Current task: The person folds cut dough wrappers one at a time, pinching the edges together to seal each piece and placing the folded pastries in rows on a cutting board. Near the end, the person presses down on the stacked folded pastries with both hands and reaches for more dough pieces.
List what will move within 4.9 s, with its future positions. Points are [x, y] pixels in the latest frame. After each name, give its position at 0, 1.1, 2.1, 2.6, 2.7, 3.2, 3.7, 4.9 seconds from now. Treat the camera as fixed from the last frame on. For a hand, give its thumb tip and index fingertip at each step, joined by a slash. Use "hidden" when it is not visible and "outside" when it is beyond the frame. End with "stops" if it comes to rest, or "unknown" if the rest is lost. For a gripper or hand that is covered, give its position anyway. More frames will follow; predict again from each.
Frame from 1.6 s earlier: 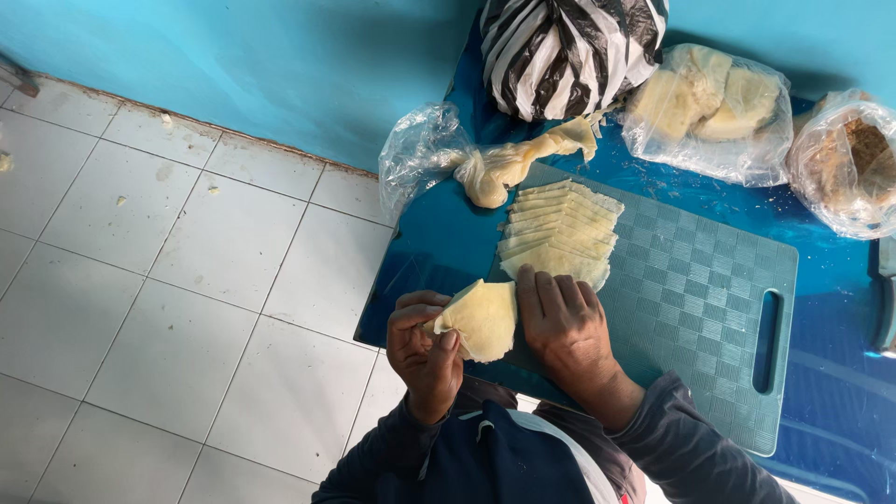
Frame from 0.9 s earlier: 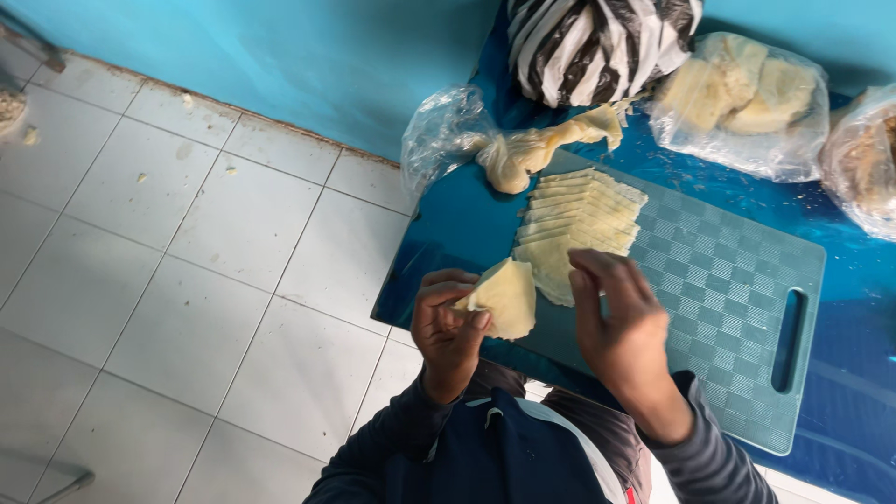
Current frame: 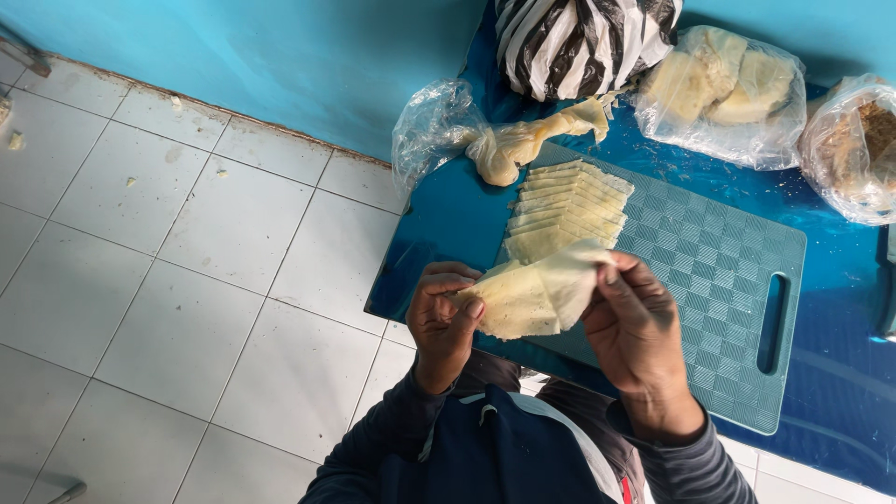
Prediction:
stack of pale dough wrappers: [510, 302] [484, 309] [492, 291] [508, 298] [511, 299] [487, 304] [449, 303] [506, 319]
thin pale dough wrapper: [571, 280] [561, 258] [559, 262] [559, 262] [559, 262] [559, 262] hidden hidden
thin pale dough wrapper: hidden hidden hidden hidden hidden [629, 284] [554, 266] [549, 275]
left hand: [479, 301]/[466, 283] [449, 315]/[433, 296] [467, 296]/[451, 278] [506, 322]/[493, 284] [507, 323]/[496, 289] [454, 306]/[448, 276] [410, 313]/[400, 280] [505, 355]/[490, 302]
right hand: [610, 272]/[599, 257] [542, 287]/[539, 256] [545, 300]/[558, 272] [519, 338]/[530, 317] [533, 337]/[540, 321] [668, 274]/[659, 263] [551, 274]/[548, 254] [509, 369]/[532, 331]

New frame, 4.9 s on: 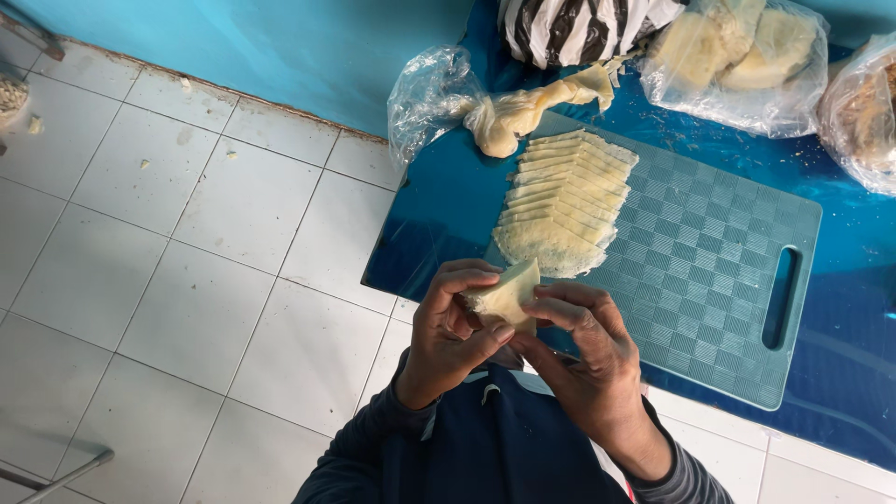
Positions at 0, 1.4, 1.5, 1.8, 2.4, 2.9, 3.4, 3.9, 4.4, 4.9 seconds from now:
stack of pale dough wrappers: [507, 295] [512, 306] [512, 306] [515, 307] [517, 308] [517, 319] [511, 314] [463, 312] [446, 308] [449, 311]
thin pale dough wrapper: hidden hidden hidden hidden hidden [547, 316] [572, 300] [682, 250] [554, 247] [555, 250]
left hand: [506, 331]/[491, 278] [518, 333]/[507, 291] [522, 332]/[508, 292] [525, 334]/[512, 293] [529, 338]/[520, 300] [516, 332]/[510, 303] [490, 322]/[486, 294] [428, 306]/[422, 280] [418, 307]/[406, 284] [422, 309]/[412, 288]
right hand: [510, 345]/[532, 307] [514, 347]/[535, 319] [521, 343]/[535, 320] [534, 341]/[536, 321] [543, 334]/[534, 325] [566, 313]/[556, 309] [581, 307]/[573, 289] [685, 249]/[676, 246] [543, 264]/[547, 244] [535, 285]/[533, 251]

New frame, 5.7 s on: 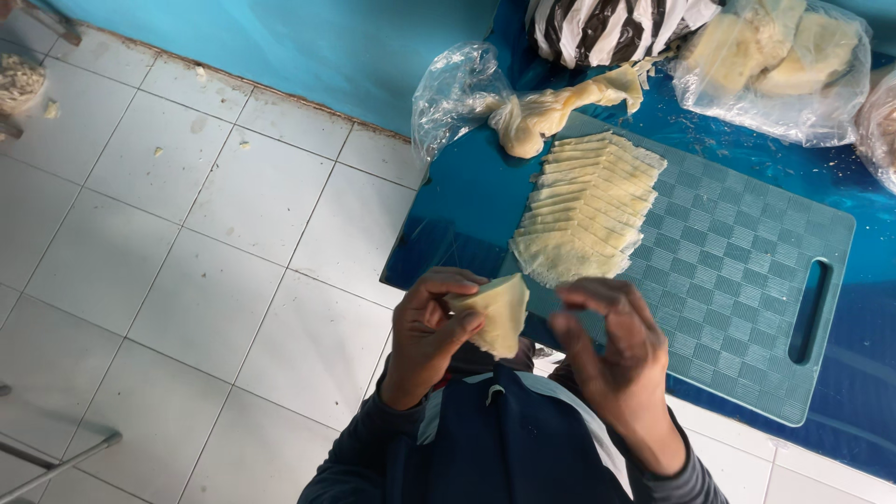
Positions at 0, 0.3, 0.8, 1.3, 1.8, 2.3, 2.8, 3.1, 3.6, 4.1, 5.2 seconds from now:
stack of pale dough wrappers: [496, 314] [521, 310] [519, 310] [518, 311] [516, 316] [518, 324] [521, 322] [511, 332] [501, 327] [422, 305] [506, 306]
torn thin dough wrapper: hidden hidden hidden hidden hidden [548, 320] [572, 315] [593, 299] [631, 299] [640, 217] [483, 190]
left hand: [479, 315]/[471, 289] [512, 338]/[507, 295] [520, 335]/[511, 299] [521, 334]/[511, 302] [521, 348]/[514, 306] [510, 331]/[506, 307] [513, 336]/[505, 313] [486, 332]/[480, 311] [460, 322]/[454, 299] [382, 305]/[371, 284] [505, 330]/[497, 299]
right hand: [552, 317]/[564, 289] [517, 350]/[543, 306] [518, 353]/[540, 317] [539, 347]/[536, 327] [542, 344]/[536, 331] [570, 322]/[553, 313] [560, 322]/[561, 309] [615, 298]/[609, 286] [664, 298]/[660, 287] [660, 215]/[661, 200] [511, 349]/[530, 314]

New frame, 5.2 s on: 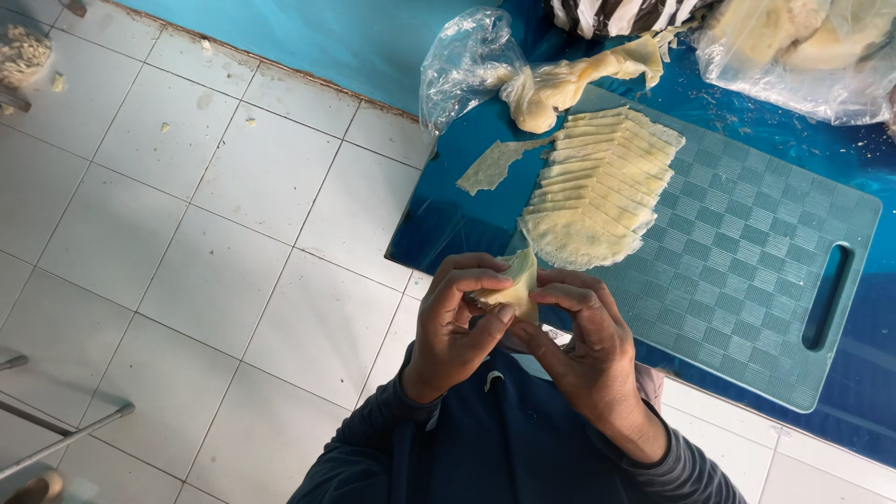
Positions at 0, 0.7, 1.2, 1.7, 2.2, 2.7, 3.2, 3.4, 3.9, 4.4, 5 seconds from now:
stack of pale dough wrappers: [512, 287] [507, 311] [474, 298] [465, 295] [465, 295] [465, 296] [466, 296] [467, 295] [476, 300] [479, 300] [523, 294]
thin pale dough wrapper: hidden [575, 295] [694, 237] [582, 236] [578, 241] [577, 237] [569, 236] [564, 246] stops
left hand: [510, 311]/[504, 279] [484, 314]/[475, 286] [451, 299]/[439, 276] [442, 295]/[428, 274] [442, 295]/[429, 272] [441, 295]/[428, 274] [443, 296]/[429, 275] [443, 295]/[429, 274] [453, 299]/[442, 278] [456, 299]/[444, 278] [513, 325]/[507, 278]
right hand: [515, 330]/[536, 295] [605, 281]/[593, 271] [716, 234]/[714, 232] [564, 259]/[563, 233] [547, 267]/[550, 238] [536, 252]/[544, 236] [526, 254]/[535, 240] [551, 266]/[555, 255] [617, 272]/[640, 250] [609, 264]/[616, 247] [517, 339]/[547, 299]

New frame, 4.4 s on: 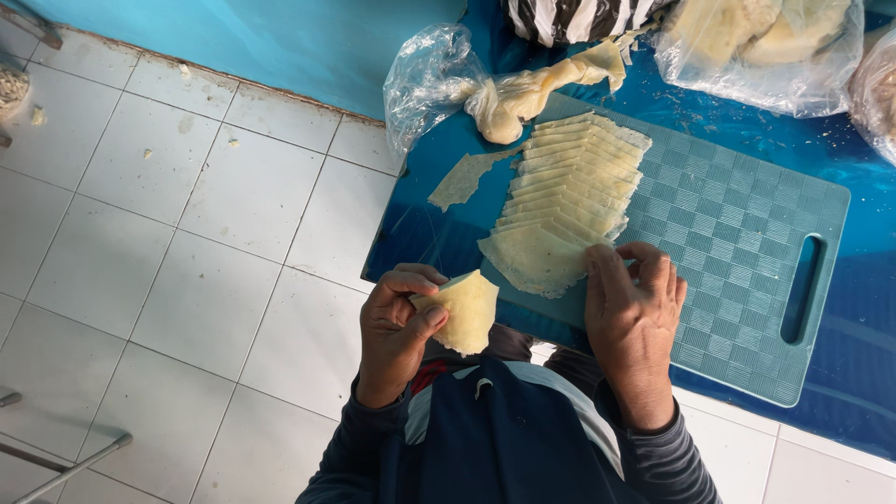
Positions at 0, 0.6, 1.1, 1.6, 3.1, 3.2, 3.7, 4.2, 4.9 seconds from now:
stack of pale dough wrappers: [465, 311] [507, 303] [512, 305] [517, 305] [510, 309] [510, 309] [498, 328] [431, 311] [424, 309]
thin pale dough wrapper: hidden hidden hidden hidden hidden hidden [560, 313] [665, 263] [552, 257]
left hand: [442, 311]/[429, 291] [499, 335]/[490, 288] [504, 335]/[501, 294] [515, 334]/[508, 303] [509, 333]/[493, 303] [514, 336]/[497, 304] [473, 335]/[458, 307] [412, 319]/[394, 291] [400, 318]/[379, 293]
right hand: [593, 265]/[599, 249] [504, 348]/[530, 307] [533, 342]/[537, 320] [545, 330]/[544, 320] [526, 370]/[536, 316] [509, 367]/[533, 319] [590, 304]/[584, 292] [676, 260]/[681, 255] [522, 282]/[526, 260]

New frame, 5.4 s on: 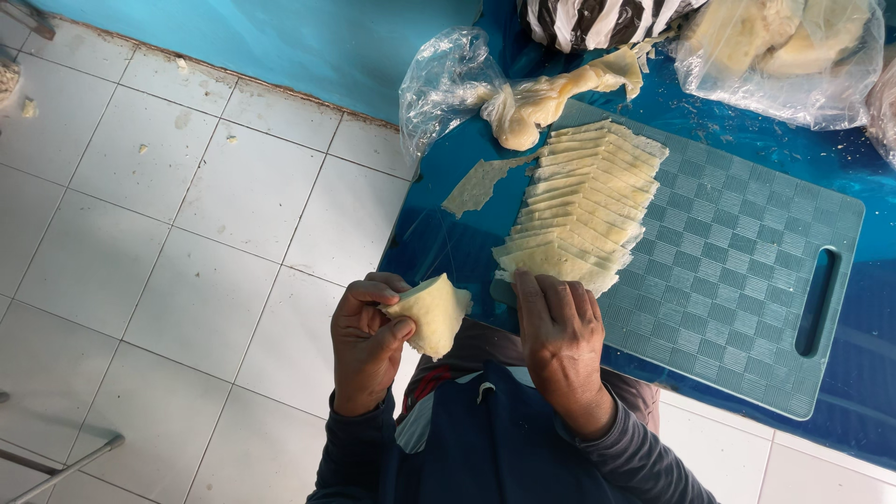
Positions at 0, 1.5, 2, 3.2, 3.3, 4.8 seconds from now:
stack of pale dough wrappers: [431, 315] [490, 304] [497, 306] [438, 322] [439, 321] [479, 336]
thin pale dough wrapper: hidden hidden hidden [637, 255] [598, 258] [550, 286]
left hand: [412, 324]/[389, 297] [489, 330]/[476, 304] [496, 331]/[481, 307] [421, 329]/[398, 304] [419, 328]/[397, 303] [471, 348]/[453, 320]
right hand: [517, 297]/[522, 269] [492, 362]/[509, 321] [517, 344]/[511, 331] [628, 275]/[634, 272] [588, 275]/[594, 270] [513, 376]/[527, 341]

